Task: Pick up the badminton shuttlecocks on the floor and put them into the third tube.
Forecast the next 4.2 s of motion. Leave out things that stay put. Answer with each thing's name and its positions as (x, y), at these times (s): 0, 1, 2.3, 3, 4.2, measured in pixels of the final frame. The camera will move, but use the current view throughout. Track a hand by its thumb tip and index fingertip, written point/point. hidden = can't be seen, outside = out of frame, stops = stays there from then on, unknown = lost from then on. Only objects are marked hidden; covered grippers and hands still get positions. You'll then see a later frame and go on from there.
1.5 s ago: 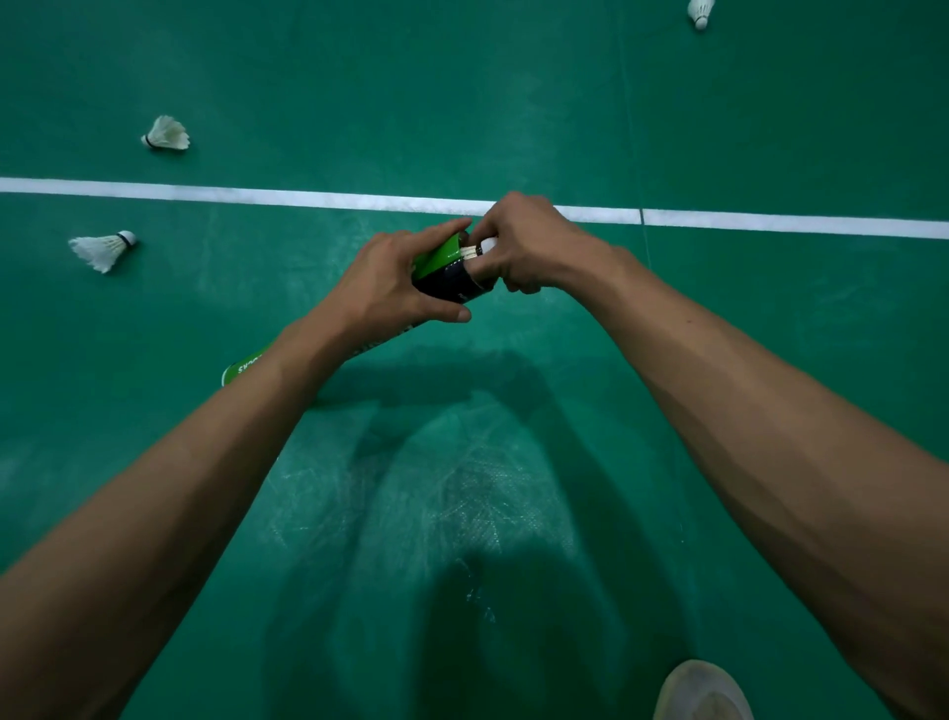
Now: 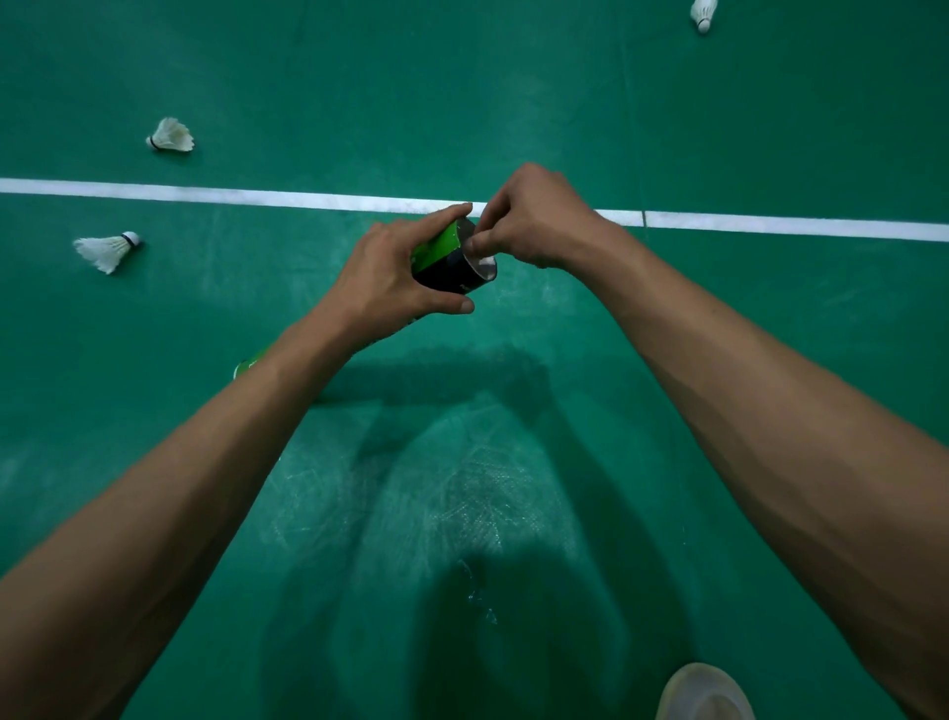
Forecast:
green and black shuttlecock tube: (371, 312) (359, 323) (361, 341) (347, 318) (343, 306)
left hand: (475, 309)/(466, 209) (472, 323)/(463, 226) (473, 349)/(475, 251) (466, 327)/(461, 229) (458, 311)/(449, 211)
right hand: (465, 246)/(471, 240) (475, 284)/(471, 289) (487, 314)/(493, 307) (470, 295)/(470, 303) (440, 269)/(427, 270)

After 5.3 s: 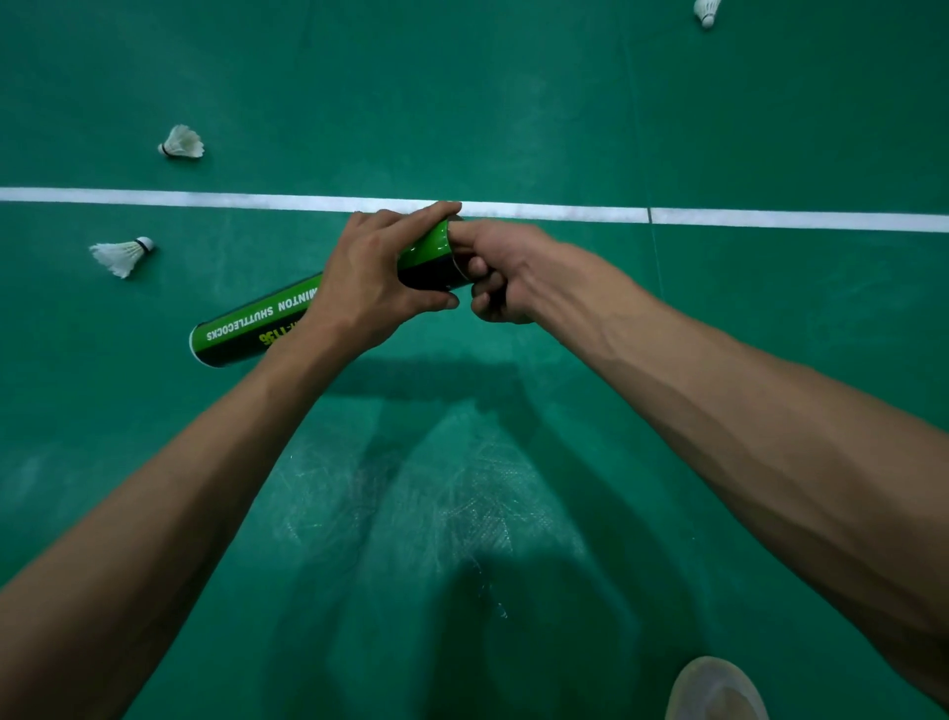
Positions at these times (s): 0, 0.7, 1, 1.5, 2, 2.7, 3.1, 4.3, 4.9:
green and black shuttlecock tube: (332, 298) (351, 299) (356, 309) (298, 300) (143, 330) outside outside outside outside
left hand: (455, 305)/(451, 205) (451, 308)/(444, 208) (460, 316)/(454, 217) (405, 291)/(384, 198) (258, 260)/(230, 189) (36, 289)/(5, 250) (23, 330)/(3, 298) outside (61, 275)/(10, 225)
right hand: (437, 243)/(458, 251) (446, 245)/(462, 248) (464, 262)/(452, 269) (448, 236)/(444, 240) (263, 252)/(276, 221) (62, 292)/(50, 266) (43, 328)/(40, 320) outside (113, 242)/(101, 222)

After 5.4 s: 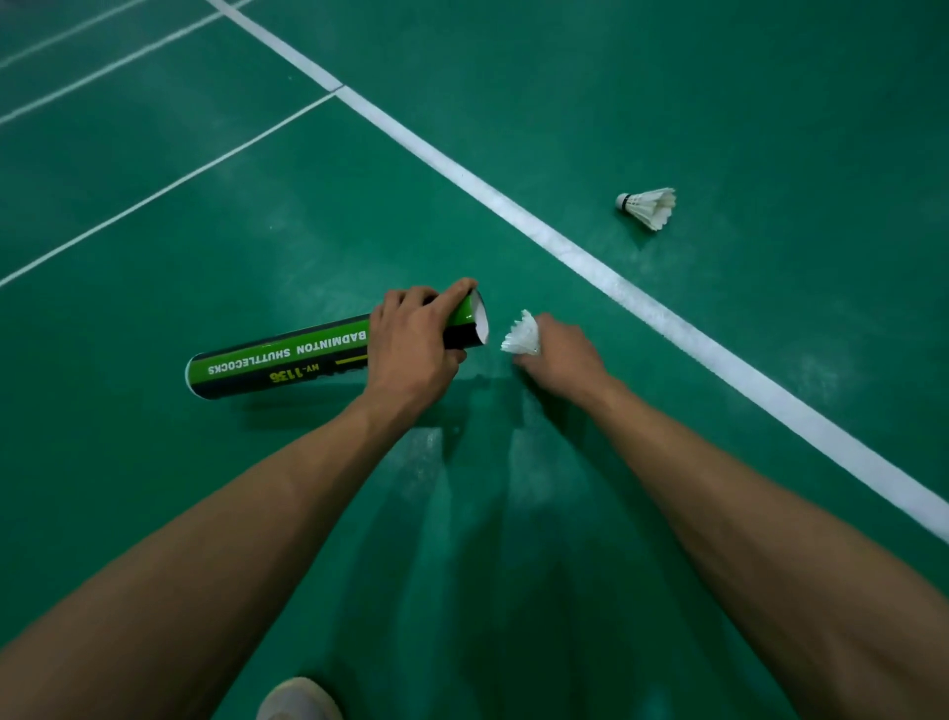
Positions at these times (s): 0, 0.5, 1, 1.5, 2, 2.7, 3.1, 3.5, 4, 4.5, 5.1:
green and black shuttlecock tube: (338, 349) (436, 280) (497, 239) (531, 240) (517, 203) (572, 237) (567, 239) (551, 253) (563, 255) (550, 260) (556, 270)
white feather shuttlecock: (523, 336) (602, 221) (651, 202) (704, 203) (713, 182) (740, 216) (741, 207) (737, 230) (719, 220) (703, 234) (706, 266)
left hand: (459, 351)/(460, 276) (549, 282)/(550, 194) (605, 262)/(622, 164) (657, 258)/(677, 135) (646, 237)/(687, 99) (688, 272)/(730, 136) (681, 278)/(723, 141) (658, 305)/(708, 175) (674, 287)/(720, 145) (668, 301)/(707, 164) (672, 324)/(721, 194)
right hand: (515, 356)/(533, 335) (614, 181)/(595, 229) (629, 211)/(653, 210) (694, 205)/(693, 175) (739, 187)/(730, 196) (740, 204)/(704, 192) (747, 190)/(715, 188) (730, 231)/(713, 239) (722, 229)/(683, 191) (718, 237)/(668, 213) (698, 281)/(666, 280)

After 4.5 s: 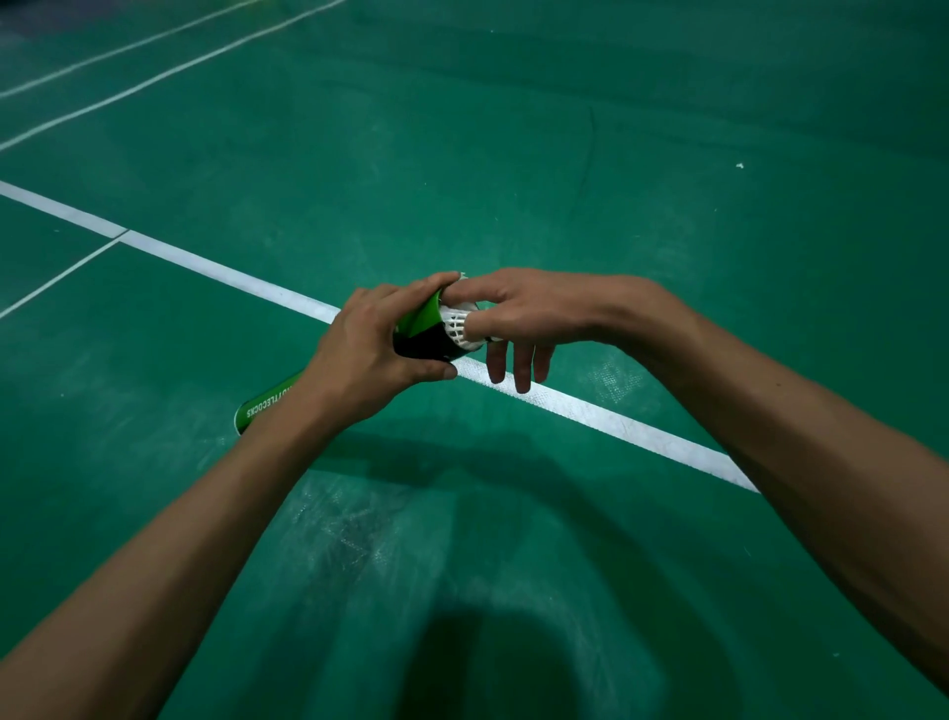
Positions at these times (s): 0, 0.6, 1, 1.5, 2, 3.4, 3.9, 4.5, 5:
green and black shuttlecock tube: (359, 368) (368, 373) (376, 362) (366, 369) (355, 371) (363, 384) stops
white feather shuttlecock: (463, 322) (473, 343) (490, 341) (479, 336) (470, 338) (474, 346) (472, 353) (474, 361) (469, 363)
left hand: (458, 375)/(451, 273) (468, 390)/(469, 290) (471, 382)/(481, 280) (472, 375)/(465, 278) (462, 383)/(459, 283) (462, 388)/(453, 288) (457, 391)/(451, 294) (457, 401)/(453, 307) (453, 400)/(452, 307)
right hand: (470, 324)/(436, 312) (471, 356)/(451, 359) (483, 338)/(470, 348) (476, 318)/(475, 337) (477, 323)/(467, 338) (456, 331)/(455, 326) (451, 332)/(457, 330) (464, 353)/(457, 365) (465, 363)/(457, 371)

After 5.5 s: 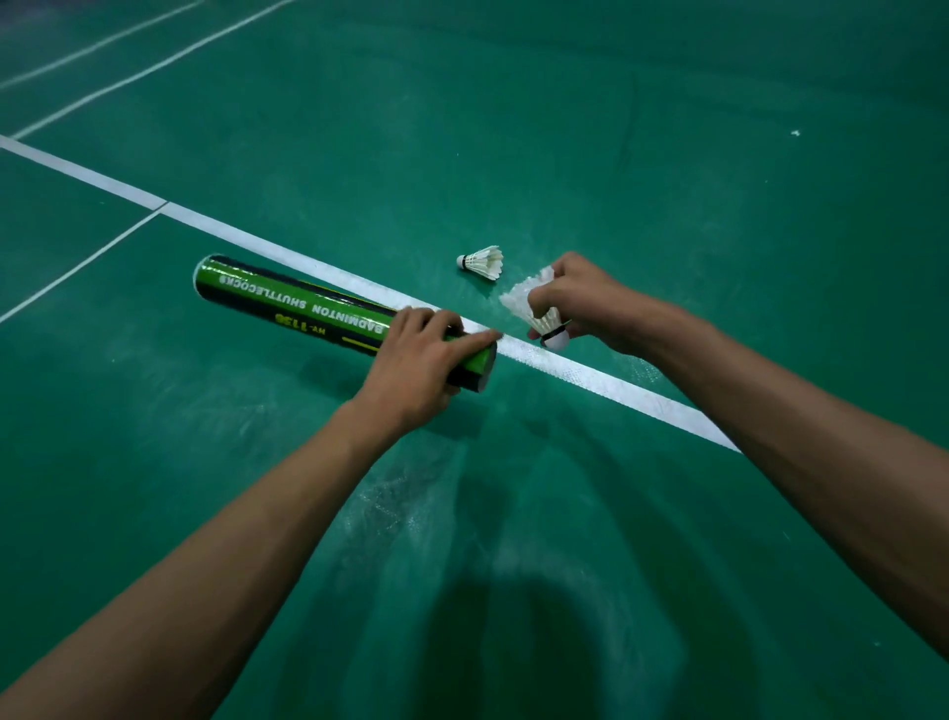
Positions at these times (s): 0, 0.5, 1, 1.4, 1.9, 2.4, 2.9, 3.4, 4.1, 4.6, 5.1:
green and black shuttlecock tube: (344, 321) (493, 353) (492, 343) (494, 327) (455, 349) (377, 347) (370, 348) (357, 352) (354, 328) (351, 313) (387, 288)
white feather shuttlecock: (537, 307) (467, 323) (451, 325) (457, 295) (453, 286) (533, 249) (550, 302) (503, 316) (490, 323) (520, 296) (501, 302)
white plastic tube lid: hidden (406, 230) (440, 199) (493, 168) (519, 209) (519, 292) (519, 301) (469, 300) (457, 282) (490, 260) (490, 356)
left hand: (452, 391)/(488, 327) (547, 454)/(612, 443) (543, 476)/(584, 469) (488, 470)/(522, 442) (485, 366)/(447, 330) (366, 381)/(381, 316) (354, 378)/(379, 319) (473, 346)/(450, 272) (482, 316)/(454, 277) (444, 316)/(421, 260) (452, 316)/(417, 252)
right hand: (537, 313)/(541, 294) (443, 330)/(471, 300) (427, 337)/(441, 301) (434, 301)/(459, 273) (436, 280)/(461, 277) (522, 270)/(510, 230) (509, 284)/(522, 289) (464, 299)/(472, 303) (459, 289)/(454, 292) (500, 259)/(500, 261) (482, 241)/(503, 273)

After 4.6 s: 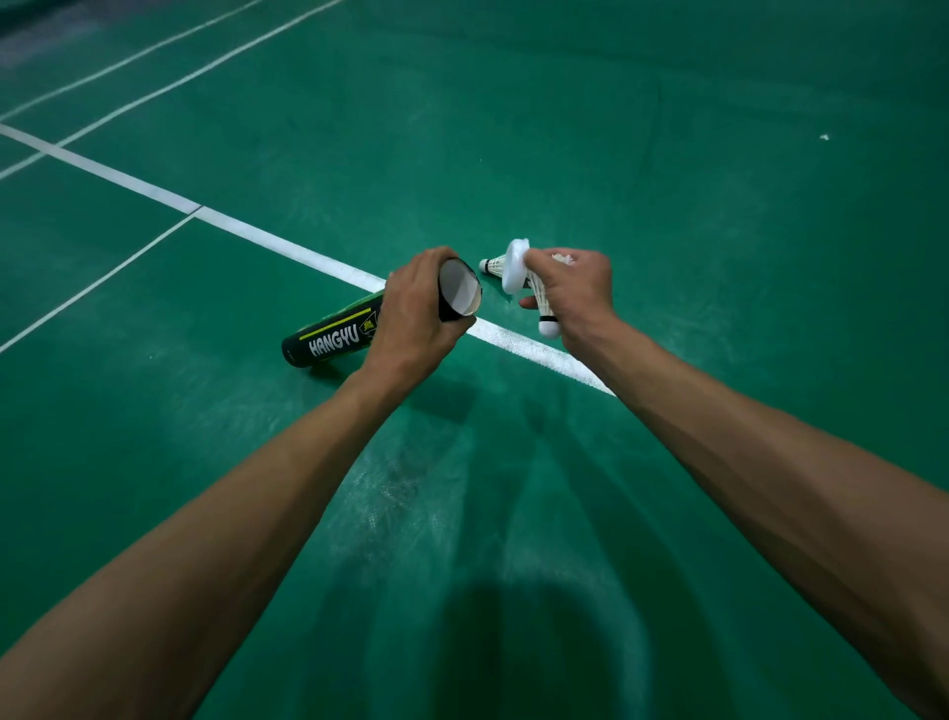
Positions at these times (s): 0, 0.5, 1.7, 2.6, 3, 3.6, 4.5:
green and black shuttlecock tube: (383, 316) (419, 293) (401, 322) (402, 345) (378, 334) (366, 329) (382, 323)
white feather shuttlecock: (547, 301) (528, 307) hidden hidden hidden hidden hidden
white feather shuttlecock: (494, 267) (494, 267) (494, 267) (494, 267) (494, 267) (494, 267) (476, 256)
white plastic tube lid: (515, 266) (513, 362) stops
left hand: (472, 321)/(451, 266) (480, 320)/(448, 258) (499, 286)/(468, 225) (507, 338)/(486, 270) (475, 315)/(459, 265) (460, 315)/(438, 270) (484, 308)/(458, 252)
right hand: (528, 265)/(528, 267) (511, 248)/(531, 279) (504, 310)/(479, 292) (499, 346)/(474, 330) (488, 269)/(482, 275) (498, 287)/(503, 281) (521, 289)/(491, 283)

